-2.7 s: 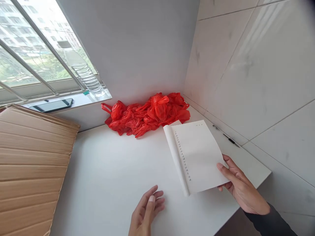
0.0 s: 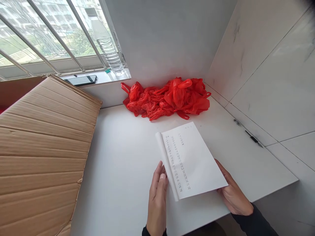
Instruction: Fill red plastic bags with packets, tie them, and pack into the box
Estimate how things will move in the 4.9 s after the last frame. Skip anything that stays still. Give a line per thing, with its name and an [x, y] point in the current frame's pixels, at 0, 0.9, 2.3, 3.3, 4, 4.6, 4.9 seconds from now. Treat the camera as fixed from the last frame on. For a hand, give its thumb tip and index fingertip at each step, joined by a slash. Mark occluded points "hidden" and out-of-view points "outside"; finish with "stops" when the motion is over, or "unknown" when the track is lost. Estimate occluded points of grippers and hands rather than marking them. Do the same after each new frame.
white spiral notebook: [191, 161] [189, 162] [207, 154] [196, 156] [189, 157] [186, 155] [187, 156]
left hand: [164, 173]/[162, 162] [158, 166]/[167, 156] [170, 146]/[177, 143] [185, 148]/[190, 152] [166, 147]/[167, 152] [161, 147]/[164, 145] [164, 148]/[167, 147]

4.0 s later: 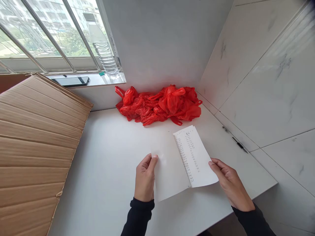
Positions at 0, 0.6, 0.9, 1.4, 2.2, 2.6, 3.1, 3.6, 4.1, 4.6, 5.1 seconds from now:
white spiral notebook: [183, 164] [180, 162] [181, 163] [181, 160] [180, 160] [192, 158] [177, 163] [176, 163] stops
left hand: [160, 155]/[161, 159] [155, 154]/[158, 152] [158, 155]/[161, 154] [161, 154]/[166, 151] [157, 154]/[161, 148] [188, 173]/[192, 162] [156, 160]/[158, 155] [151, 160]/[157, 159] [154, 159]/[158, 159] [152, 166]/[148, 159] [152, 165]/[142, 153]
right hand: [210, 161]/[203, 159] [209, 159]/[203, 157] [211, 157]/[200, 155] [206, 157]/[200, 158] [210, 158]/[203, 160] [209, 159]/[202, 158] [196, 160]/[194, 162] [187, 167]/[188, 174] [189, 169]/[188, 170] [209, 162]/[194, 155] [193, 172]/[189, 161]

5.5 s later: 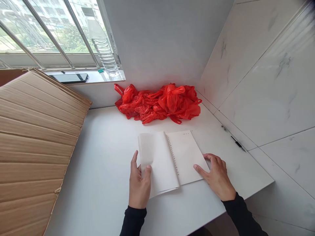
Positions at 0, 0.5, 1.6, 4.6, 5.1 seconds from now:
white spiral notebook: [172, 161] [171, 161] [174, 162] [176, 124] [176, 124]
red plastic bag: [128, 95] [128, 95] [128, 95] [110, 91] [116, 95]
left hand: [150, 163]/[137, 151] [147, 167]/[146, 155] [156, 152]/[159, 158] [119, 97]/[116, 98] [119, 103]/[118, 103]
right hand: [197, 165]/[203, 158] [199, 160]/[196, 153] [193, 160]/[189, 151] unknown

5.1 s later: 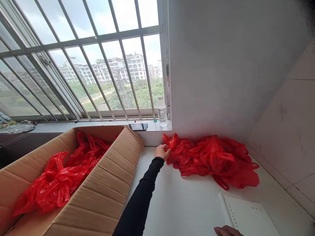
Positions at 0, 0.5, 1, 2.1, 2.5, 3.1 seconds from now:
red plastic bag: [172, 146] [158, 169] [183, 215] [193, 235] [193, 226] outside
left hand: [169, 146]/[168, 145] [146, 165]/[146, 166] [171, 230]/[169, 213] [159, 226]/[162, 220] [171, 235]/[178, 227] [148, 234]/[146, 220]

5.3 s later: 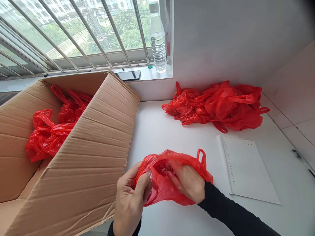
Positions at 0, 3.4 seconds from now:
red plastic bag: [167, 177] [210, 192]
left hand: [149, 170]/[145, 193] [219, 190]/[212, 201]
right hand: [171, 170]/[169, 171] [224, 213]/[219, 194]

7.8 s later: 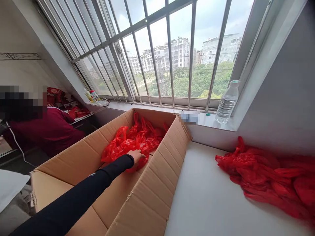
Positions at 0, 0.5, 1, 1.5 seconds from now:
red plastic bag: [135, 159] [136, 144] stops

